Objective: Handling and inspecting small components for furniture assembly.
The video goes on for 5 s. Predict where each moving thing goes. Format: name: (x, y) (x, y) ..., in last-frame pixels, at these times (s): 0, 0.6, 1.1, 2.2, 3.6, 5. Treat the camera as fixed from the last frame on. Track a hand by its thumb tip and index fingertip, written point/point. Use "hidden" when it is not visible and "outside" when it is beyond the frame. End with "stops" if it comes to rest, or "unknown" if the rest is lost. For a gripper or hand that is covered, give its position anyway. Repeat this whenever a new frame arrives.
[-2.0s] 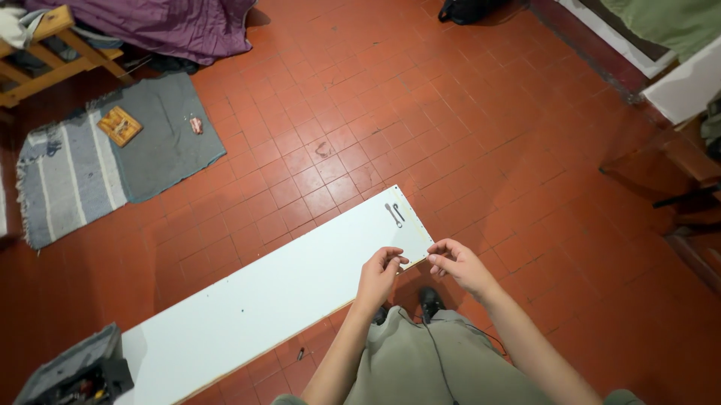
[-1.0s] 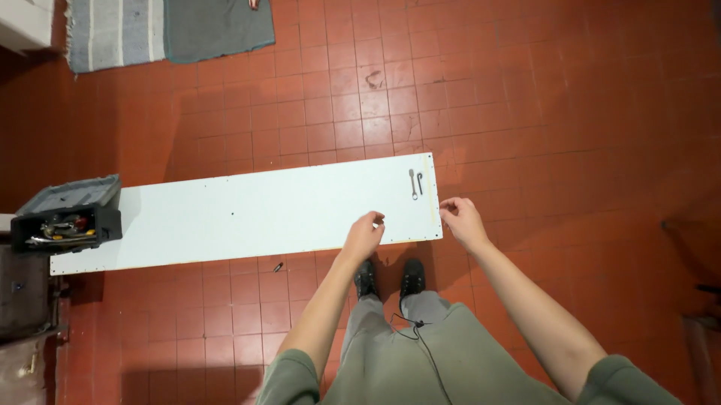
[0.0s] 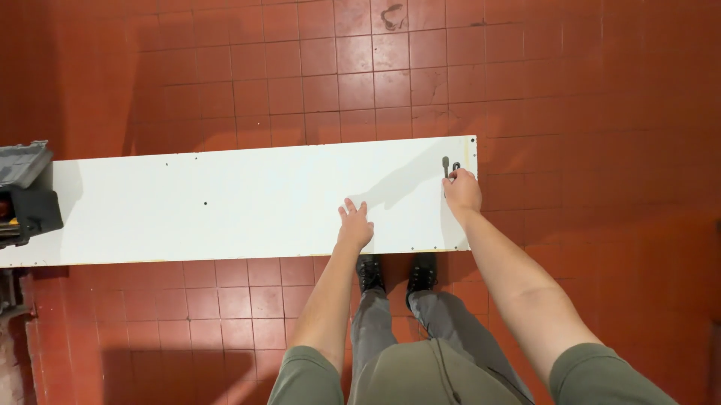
small metal wrench: (446, 174) (441, 169) (447, 163) (474, 236) (342, 287) (326, 311)
left hand: (370, 224)/(363, 202) (367, 227)/(359, 201) (370, 231)/(360, 216) (475, 273)/(469, 255) (299, 284)/(303, 272) (282, 333)/(303, 324)
right hand: (445, 180)/(452, 177) (445, 174)/(448, 178) (448, 169)/(453, 171) (478, 235)/(474, 238) (381, 290)/(378, 291) (368, 271)/(367, 280)

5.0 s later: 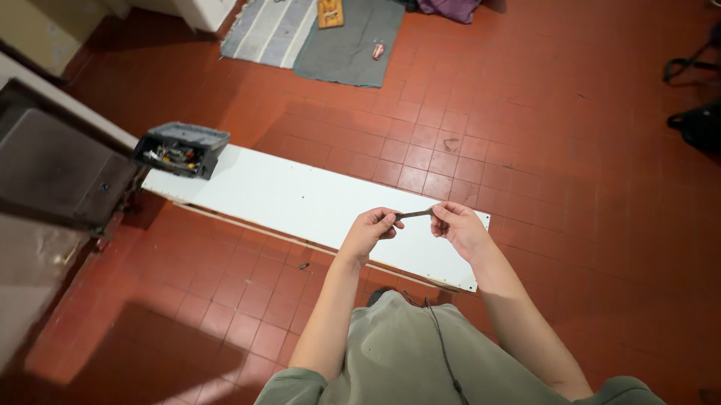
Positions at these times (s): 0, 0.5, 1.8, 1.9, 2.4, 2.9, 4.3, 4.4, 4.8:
small metal wrench: (415, 214) (387, 238) (176, 368) (153, 379) outside (66, 387) (21, 269) (13, 270) outside
left hand: (393, 214)/(401, 218) (370, 244)/(381, 254) (156, 395)/(172, 402) outside outside outside (5, 296)/(4, 287) outside outside
right hand: (438, 207)/(434, 212) (398, 221)/(400, 237) (188, 339)/(199, 351) (167, 348)/(179, 361) (90, 376)/(100, 387) (80, 357)/(89, 368) (35, 245)/(43, 248) (25, 245)/(34, 248) outside

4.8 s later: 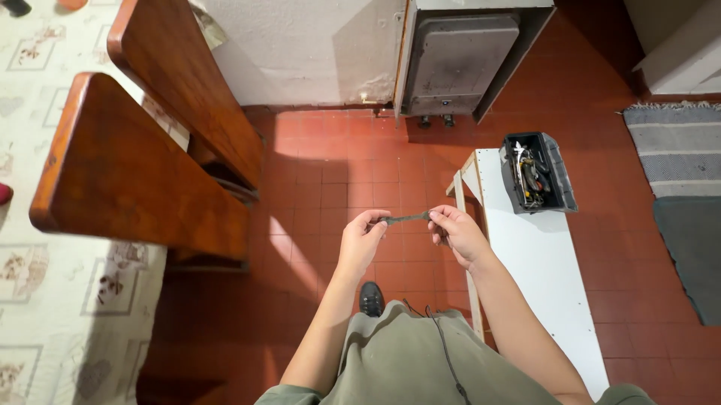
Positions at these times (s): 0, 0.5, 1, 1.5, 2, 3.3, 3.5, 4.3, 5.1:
small metal wrench: (408, 218) (386, 182) (396, 144) (427, 92) (439, 76) (445, 53) (449, 63) (467, 93) (500, 112)
left hand: (384, 224)/(389, 215) (364, 183)/(370, 178) (376, 145)/(380, 141) (407, 90)/(411, 95) (422, 75)/(421, 83) (433, 38)/(431, 47) (436, 47)/(435, 55) (459, 75)/(459, 83) (490, 97)/(500, 100)
right hand: (434, 212)/(432, 218) (411, 180)/(406, 178) (420, 142)/(416, 140) (451, 90)/(446, 90) (461, 71)/(455, 73) (462, 65)/(460, 66) (465, 75)/(464, 76) (476, 110)/(476, 111) (507, 128)/(507, 127)

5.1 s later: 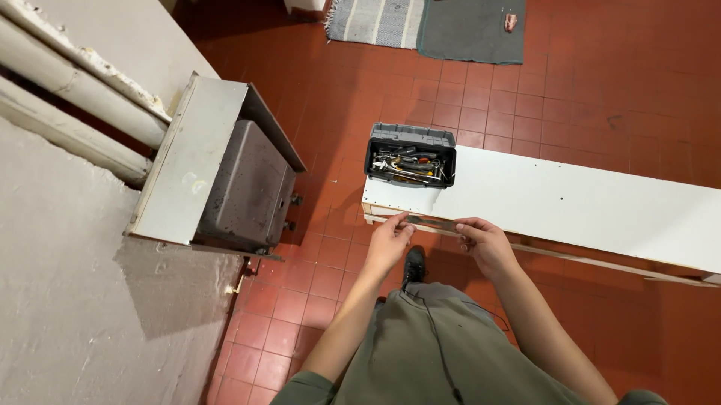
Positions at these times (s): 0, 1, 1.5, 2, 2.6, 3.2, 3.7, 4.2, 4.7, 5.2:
small metal wrench: (433, 223) (457, 171) (442, 169) (442, 176) hidden hidden hidden hidden hidden hidden
left hand: (410, 227)/(407, 212) (409, 176)/(407, 172) (401, 168)/(399, 167) (396, 173)/(393, 167) (397, 177)/(397, 170) (398, 180)/(397, 172) (404, 172)/(401, 165) (409, 156)/(407, 149) (408, 129)/(416, 131) (429, 130)/(436, 131)
right hand: (461, 226)/(457, 224) (468, 175)/(470, 172) (452, 170)/(452, 168) (451, 170)/(451, 167) (444, 179)/(444, 177) (445, 174)/(446, 173) (436, 155)/(436, 155) (426, 140)/(425, 144) (447, 125)/(445, 128) (464, 144)/(466, 143)

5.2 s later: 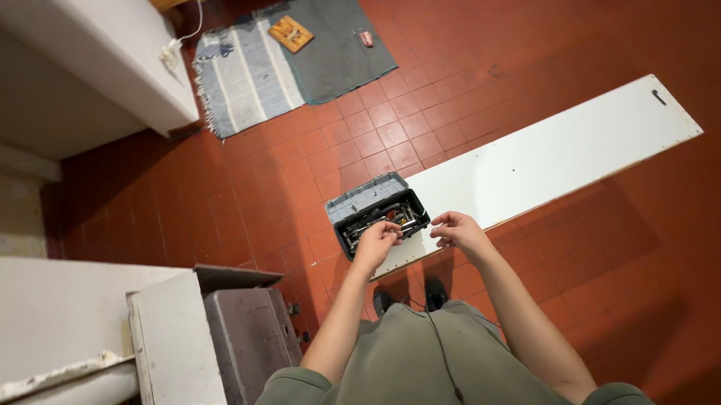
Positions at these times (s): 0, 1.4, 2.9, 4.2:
left hand: (393, 234)/(399, 229) (528, 262)/(525, 237) (676, 243)/(670, 233) (718, 213)/(715, 209)
right hand: (435, 230)/(433, 225) (590, 268)/(580, 268) (717, 270)/(701, 268) outside

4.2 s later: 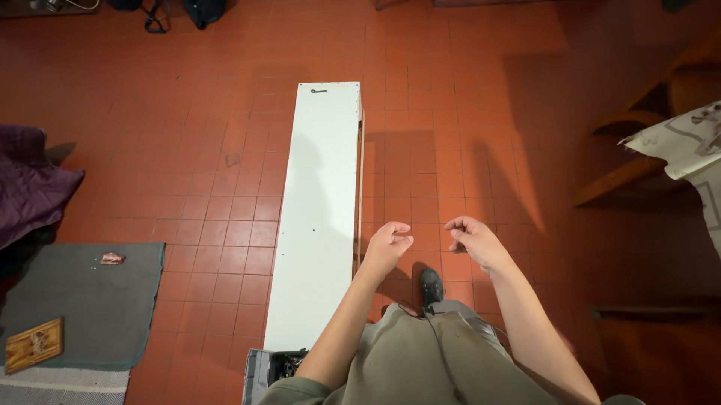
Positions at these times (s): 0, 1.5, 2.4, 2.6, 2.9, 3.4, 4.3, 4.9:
left hand: (410, 239)/(407, 229) (477, 132)/(468, 128) (458, 90)/(453, 89) (448, 84)/(444, 85) (424, 87)/(423, 88) (401, 90)/(401, 89) (406, 55)/(405, 57) (445, 21)/(441, 22)
right hand: (453, 231)/(447, 230) (533, 111)/(529, 117) (530, 89)/(529, 95) (511, 76)/(508, 86) (478, 74)/(475, 82) (469, 77)/(467, 82) (472, 49)/(468, 53) (498, 8)/(494, 13)

